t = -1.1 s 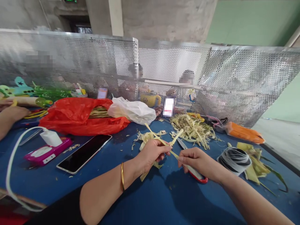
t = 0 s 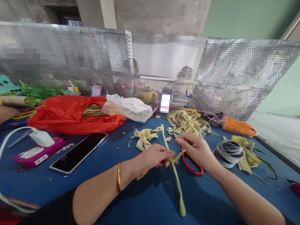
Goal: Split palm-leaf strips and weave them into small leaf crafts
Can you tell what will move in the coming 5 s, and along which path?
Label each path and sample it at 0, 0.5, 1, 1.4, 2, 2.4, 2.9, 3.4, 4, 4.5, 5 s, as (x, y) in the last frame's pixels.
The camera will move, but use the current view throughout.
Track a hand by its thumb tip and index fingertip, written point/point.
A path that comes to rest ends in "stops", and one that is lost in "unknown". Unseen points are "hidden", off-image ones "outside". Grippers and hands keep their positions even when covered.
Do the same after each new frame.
pale yellow woven palm-leaf strips: (172, 161) (175, 169) (171, 152) (168, 148) (166, 147) (166, 141) (166, 144) (171, 154) stops
left hand: (179, 151)/(178, 164) (182, 167)/(182, 178) (174, 143)/(178, 157) (175, 146)/(173, 149) (173, 142)/(174, 146) (171, 138)/(169, 142) (170, 140)/(170, 148) (177, 150)/(174, 157) (173, 149)/(173, 153) (176, 148)/(173, 155) (174, 146)/(172, 155)
right hand: (177, 139)/(178, 144) (172, 145)/(179, 153) (184, 134)/(182, 134) (165, 166)/(161, 163) (163, 169)/(163, 173) (170, 150)/(172, 147) (173, 142)/(175, 153) (174, 140)/(175, 147) (181, 141)/(180, 146) (244, 124)/(236, 122) (232, 122)/(233, 122)

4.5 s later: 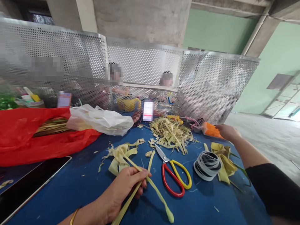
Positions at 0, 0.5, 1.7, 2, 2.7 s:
orange tissue pack: (214, 131) (212, 131) (214, 132) (213, 132) (218, 137)
right hand: (220, 130)/(214, 128) (211, 127)/(212, 127) (211, 132)/(213, 131) (217, 127)/(217, 132) (217, 119)/(219, 123)

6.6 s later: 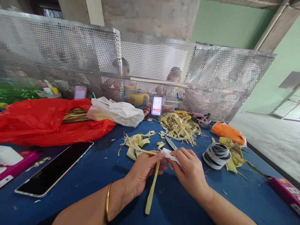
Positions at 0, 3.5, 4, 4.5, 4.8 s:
pale yellow woven palm-leaf strips: (159, 157) (145, 202) (161, 158) (160, 156) (161, 158)
white tissue: (170, 156) (158, 167) (190, 128) (202, 143) (202, 143)
left hand: (166, 153)/(166, 155) (162, 156)/(165, 163) (164, 156)/(165, 158) stops
right hand: (172, 158)/(169, 159) (165, 148)/(157, 143) (188, 130)/(188, 125) (165, 161)/(169, 167) (166, 163)/(173, 173)

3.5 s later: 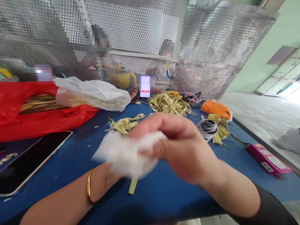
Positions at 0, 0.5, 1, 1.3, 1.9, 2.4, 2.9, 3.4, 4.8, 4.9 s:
pale yellow woven palm-leaf strips: (134, 182) (150, 139) (148, 137) (149, 140) (151, 144) (155, 152) (158, 161) (146, 136) (152, 144) (155, 141)
white tissue: (129, 153) (180, 106) (192, 120) stops
left hand: (150, 138)/(154, 143) (152, 137)/(154, 139) (150, 132)/(152, 136) (153, 136)/(152, 138) (155, 140)/(156, 142) (160, 149)/(158, 153) (168, 159)/(160, 167) (150, 133)/(153, 135) (159, 142)/(159, 143) (158, 139)/(158, 139)
right hand: (144, 129)/(135, 123) (178, 109)/(179, 103) (154, 142)/(158, 147) (154, 144)/(161, 152) (154, 133)/(157, 141) (158, 131)/(164, 138) (149, 139)/(158, 145) (154, 146)/(146, 143) (152, 136)/(154, 140) (156, 132)/(158, 138)

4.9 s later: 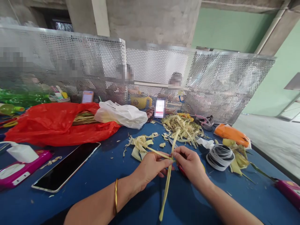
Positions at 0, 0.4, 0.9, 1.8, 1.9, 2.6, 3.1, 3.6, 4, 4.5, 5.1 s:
pale yellow woven palm-leaf strips: (171, 160) (176, 160) (168, 154) (165, 163) (168, 168) (165, 164) (161, 160) (163, 160) (163, 157) (167, 157) (161, 153)
left hand: (174, 158)/(173, 159) (168, 152)/(167, 148) (167, 153)/(166, 150) (172, 158)/(171, 162) (175, 164)/(174, 170) (169, 154)/(170, 165) (164, 151)/(168, 156) unknown
right hand: (172, 151)/(173, 157) (173, 150)/(176, 158) (172, 159)/(176, 167) (170, 166)/(176, 176) (177, 154)/(179, 162) (173, 167)/(172, 170) (163, 182)/(163, 184) (158, 181)/(157, 184) (172, 155)/(174, 158) (172, 153)/(173, 156) (169, 168)/(161, 168)

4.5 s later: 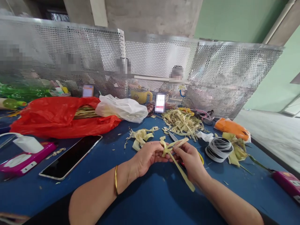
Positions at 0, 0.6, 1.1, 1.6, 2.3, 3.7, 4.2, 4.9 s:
pale yellow woven palm-leaf strips: (166, 149) (161, 144) (171, 153) (166, 147) (163, 142) (170, 159) (175, 162) (166, 150)
left hand: (167, 150)/(172, 147) (166, 145)/(164, 143) (172, 153)/(171, 159) (169, 148)/(167, 152) (166, 141)/(166, 146) (173, 162)/(172, 166) (181, 170)/(174, 173) (174, 152)/(172, 157)
right hand: (171, 145)/(173, 148) (168, 158)/(161, 158) (174, 148)/(177, 154) (173, 146)/(174, 145) (173, 143)/(172, 147) (169, 151)/(172, 155) (178, 138)/(180, 145) (174, 148)/(174, 154)

